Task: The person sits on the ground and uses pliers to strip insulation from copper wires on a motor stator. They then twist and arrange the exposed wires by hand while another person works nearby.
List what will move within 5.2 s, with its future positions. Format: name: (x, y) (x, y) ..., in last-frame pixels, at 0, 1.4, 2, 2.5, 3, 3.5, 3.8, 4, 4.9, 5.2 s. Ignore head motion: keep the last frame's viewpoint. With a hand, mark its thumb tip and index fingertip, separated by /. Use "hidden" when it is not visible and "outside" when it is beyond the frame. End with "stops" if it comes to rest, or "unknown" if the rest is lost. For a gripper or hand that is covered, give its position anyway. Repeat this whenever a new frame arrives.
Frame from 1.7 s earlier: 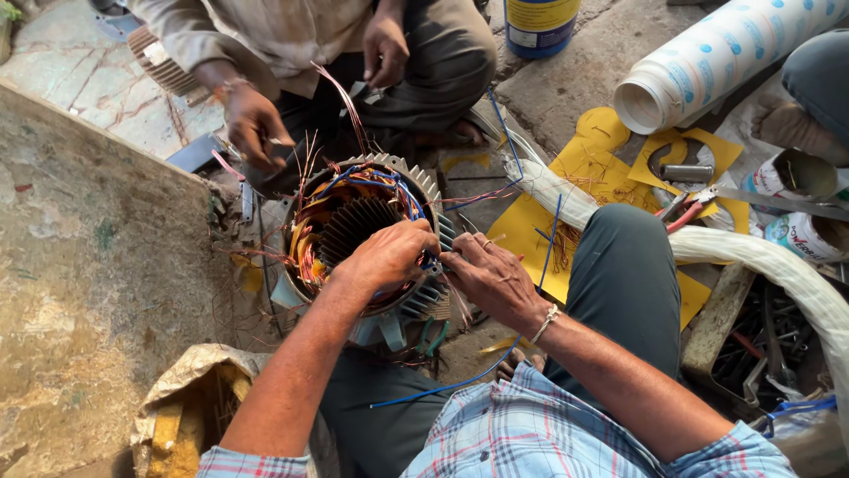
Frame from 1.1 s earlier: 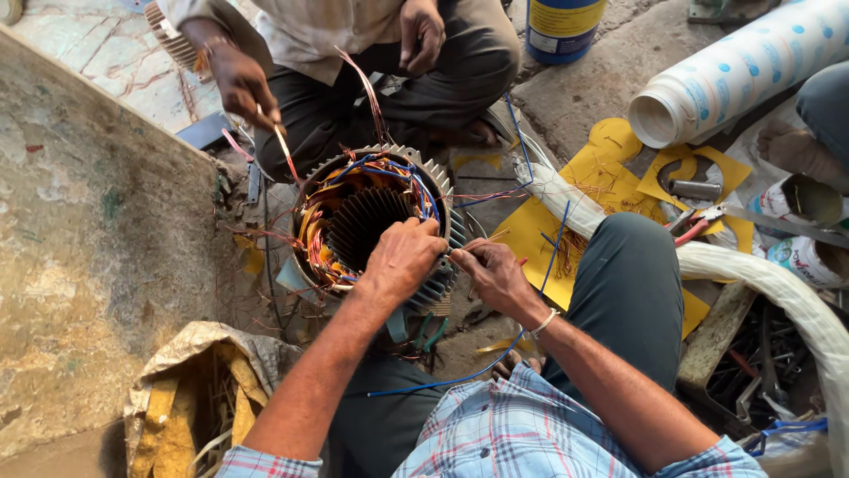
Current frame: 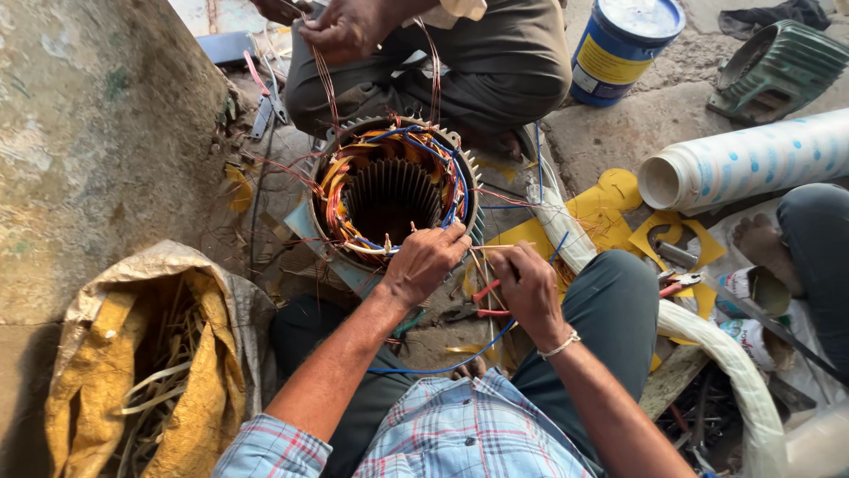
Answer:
twisted copper wire lead: (478, 248) (474, 248) (474, 248) (479, 247) (479, 249) (478, 246) (481, 246) (482, 245) (492, 243) (507, 242)
left hand: (452, 250)/(464, 238) (456, 246)/(463, 235) (453, 245)/(464, 233) (457, 243)/(464, 235) (459, 243)/(468, 232) (455, 243)/(464, 235) (459, 241)/(466, 232) (462, 237)/(469, 229) (465, 242)/(477, 230) (480, 239)/(489, 230)
right hand: (490, 253)/(492, 247) (485, 241)/(471, 258) (486, 268)/(482, 245) (496, 259)/(507, 255) (495, 247)/(481, 261) (497, 271)/(495, 241) (498, 246)/(486, 261) (501, 248)/(491, 265) (510, 254)/(503, 273) (530, 270)/(538, 244)

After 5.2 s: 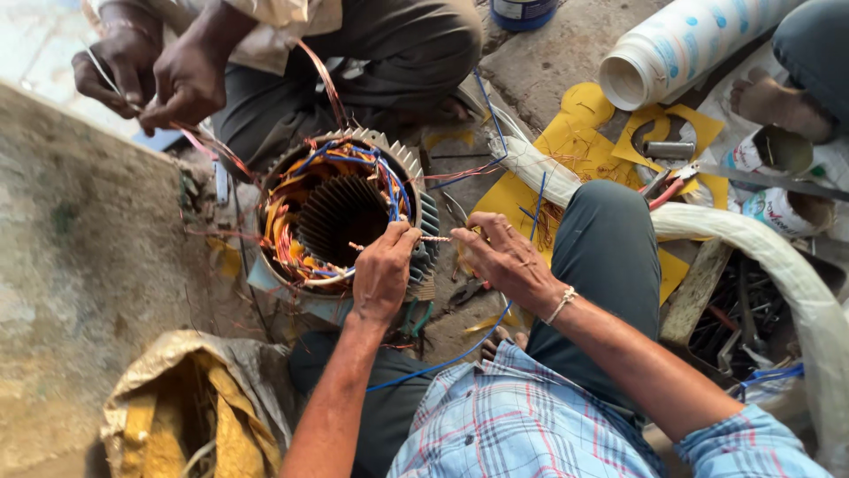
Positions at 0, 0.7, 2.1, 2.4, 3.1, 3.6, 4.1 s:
red-handled pliers: (474, 288) (474, 288) (474, 288) (474, 288) (479, 243) (493, 306) (486, 296)
twisted copper wire lead: (435, 239) (427, 232) (428, 198) (426, 198) (424, 194) hidden hidden
left hand: (411, 245)/(416, 233) (406, 246)/(408, 222) (413, 207)/(398, 181) (412, 206)/(395, 181) (404, 205)/(390, 182) (392, 225)/(373, 194) (383, 233)/(364, 204)
right hand: (467, 258)/(461, 233) (438, 236)/(452, 233) (456, 306)/(445, 269) (455, 293)/(450, 268) (425, 253)/(418, 230) (399, 267)/(389, 248) (435, 268)/(436, 261)

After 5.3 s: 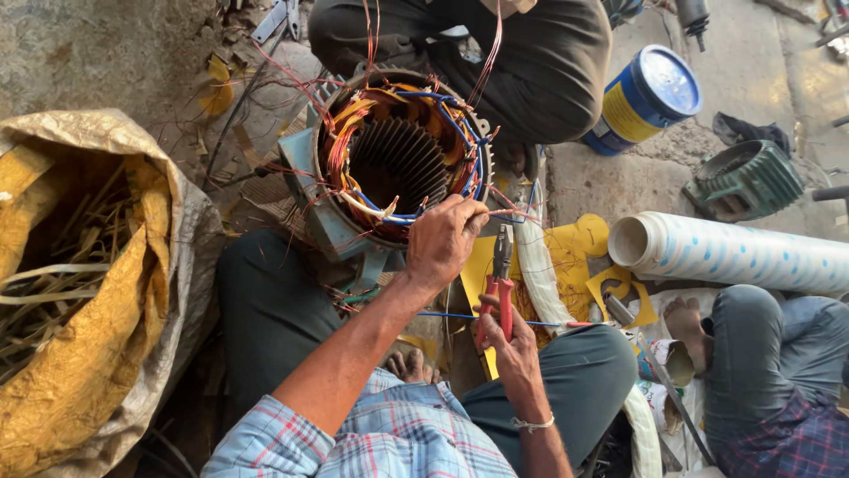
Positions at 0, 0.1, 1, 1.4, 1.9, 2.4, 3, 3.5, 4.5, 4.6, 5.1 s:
red-handled pliers: (499, 283) (499, 276) (491, 257) (497, 280) (492, 265) (489, 303) (483, 308) (499, 304) (510, 276) stops
twisted copper wire lead: (501, 212) (501, 217) (499, 224) hidden hidden hidden hidden (494, 243) (459, 239) stops
left hand: (490, 215)/(487, 210) (490, 216)/(485, 210) (479, 232)/(479, 214) (531, 236)/(541, 210) (544, 215)/(538, 205) (579, 256)/(579, 248) (602, 250)/(603, 236) (476, 237)/(493, 232) (450, 225)/(460, 228) (449, 226)/(459, 228) (446, 230)/(452, 232)
right hand: (488, 320)/(485, 303) (484, 312)/(486, 290) (477, 280)/(493, 257) (478, 274)/(493, 264) (498, 279)/(505, 272) (492, 322)/(495, 299) (483, 326)/(485, 306) (497, 333)/(491, 319) (535, 325)/(525, 280) (533, 321)/(526, 277) (535, 317)/(528, 284)

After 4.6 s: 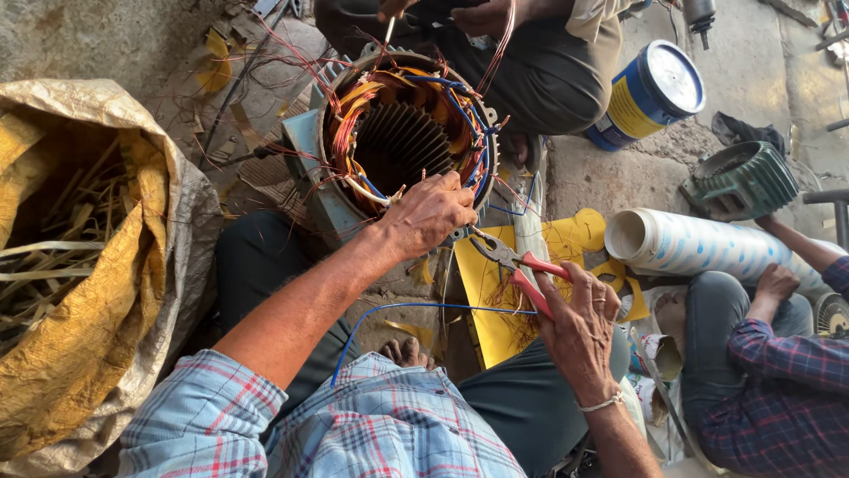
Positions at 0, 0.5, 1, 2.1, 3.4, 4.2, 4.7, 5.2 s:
red-handled pliers: (519, 267) (518, 265) (494, 282) (485, 289) (489, 296) (486, 299) (495, 316) (515, 301)
left hand: (465, 217)/(474, 219) (460, 221)/(466, 222) (456, 219)/(460, 218) (458, 215)/(465, 216) (463, 218)/(472, 218) (462, 220)/(468, 223) (476, 255)/(480, 247) (479, 245)/(486, 235)
right hand: (543, 314)/(539, 271) (544, 310)/(539, 277) (502, 327)/(487, 322) (505, 319)/(488, 332) (489, 338)/(475, 334) (504, 324)/(481, 326) (498, 355)/(483, 368) (510, 336)/(511, 321)

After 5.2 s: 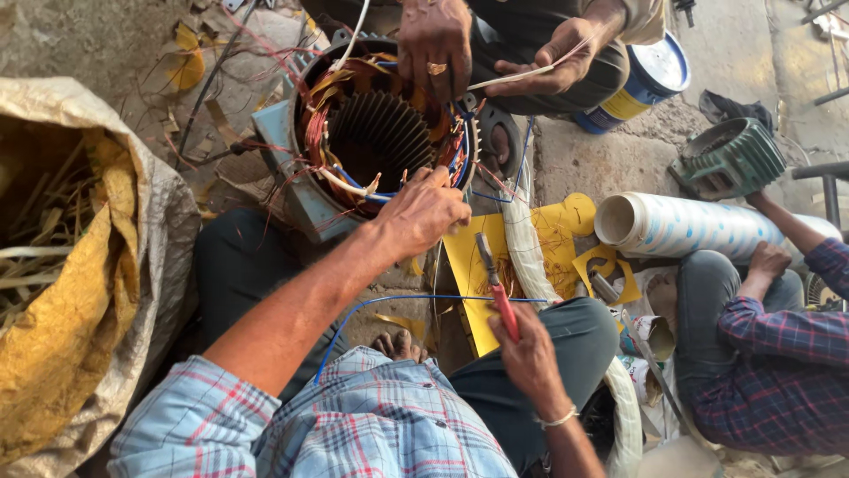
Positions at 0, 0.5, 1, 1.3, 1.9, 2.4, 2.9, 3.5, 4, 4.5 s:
red-handled pliers: (496, 285) (504, 266) (508, 259) (510, 258) (486, 289) (495, 290) (506, 254) (504, 242) (498, 245) (484, 269)
left hand: (455, 231)/(462, 220) (447, 216)/(454, 220) (454, 215)/(462, 221) (457, 217)/(463, 224) (461, 229)/(463, 231) (470, 221)/(474, 213) (436, 203)/(449, 203) (437, 212)/(449, 202) (440, 185)/(444, 186) (430, 191)/(442, 190)
right hand: (492, 321)/(493, 306) (526, 307)/(520, 271) (527, 302)/(522, 268) (521, 293)/(523, 268) (492, 325)/(486, 346) (501, 323)/(503, 316) (526, 302)/(529, 261) (537, 290)/(531, 246) (515, 280)/(524, 275) (501, 313)/(490, 310)

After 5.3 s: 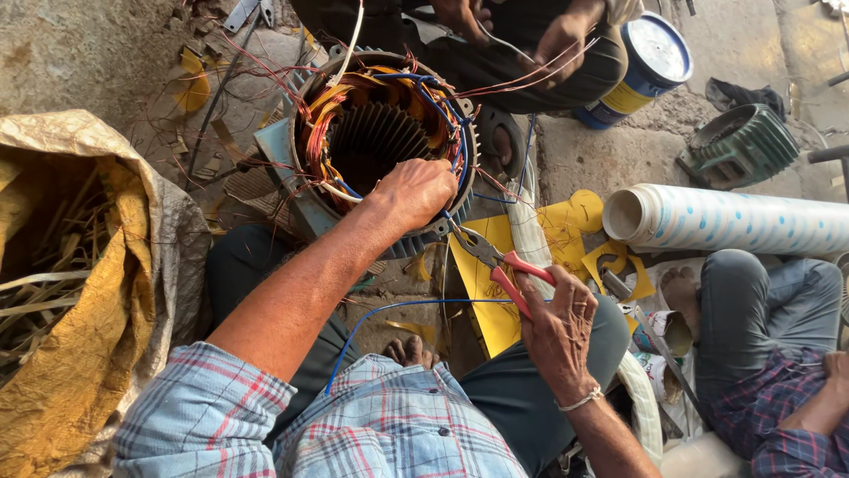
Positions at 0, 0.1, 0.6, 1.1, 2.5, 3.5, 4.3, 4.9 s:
red-handled pliers: (501, 266) (505, 265) (511, 260) (495, 274) (511, 292) (511, 292) hidden hidden
left hand: (436, 201)/(441, 199) (433, 201)/(442, 200) (435, 202)/(445, 203) (436, 198)/(448, 204) (427, 214)/(427, 191) (418, 211)/(418, 188) (420, 217)/(421, 183) (491, 207)/(480, 161)
right hand: (526, 313)/(522, 275) (524, 311)/(521, 275) (524, 303)/(527, 268) (518, 311)/(500, 313) (477, 231)/(464, 204) (450, 209)/(459, 189) (474, 197)/(485, 176) (478, 263)/(493, 233)

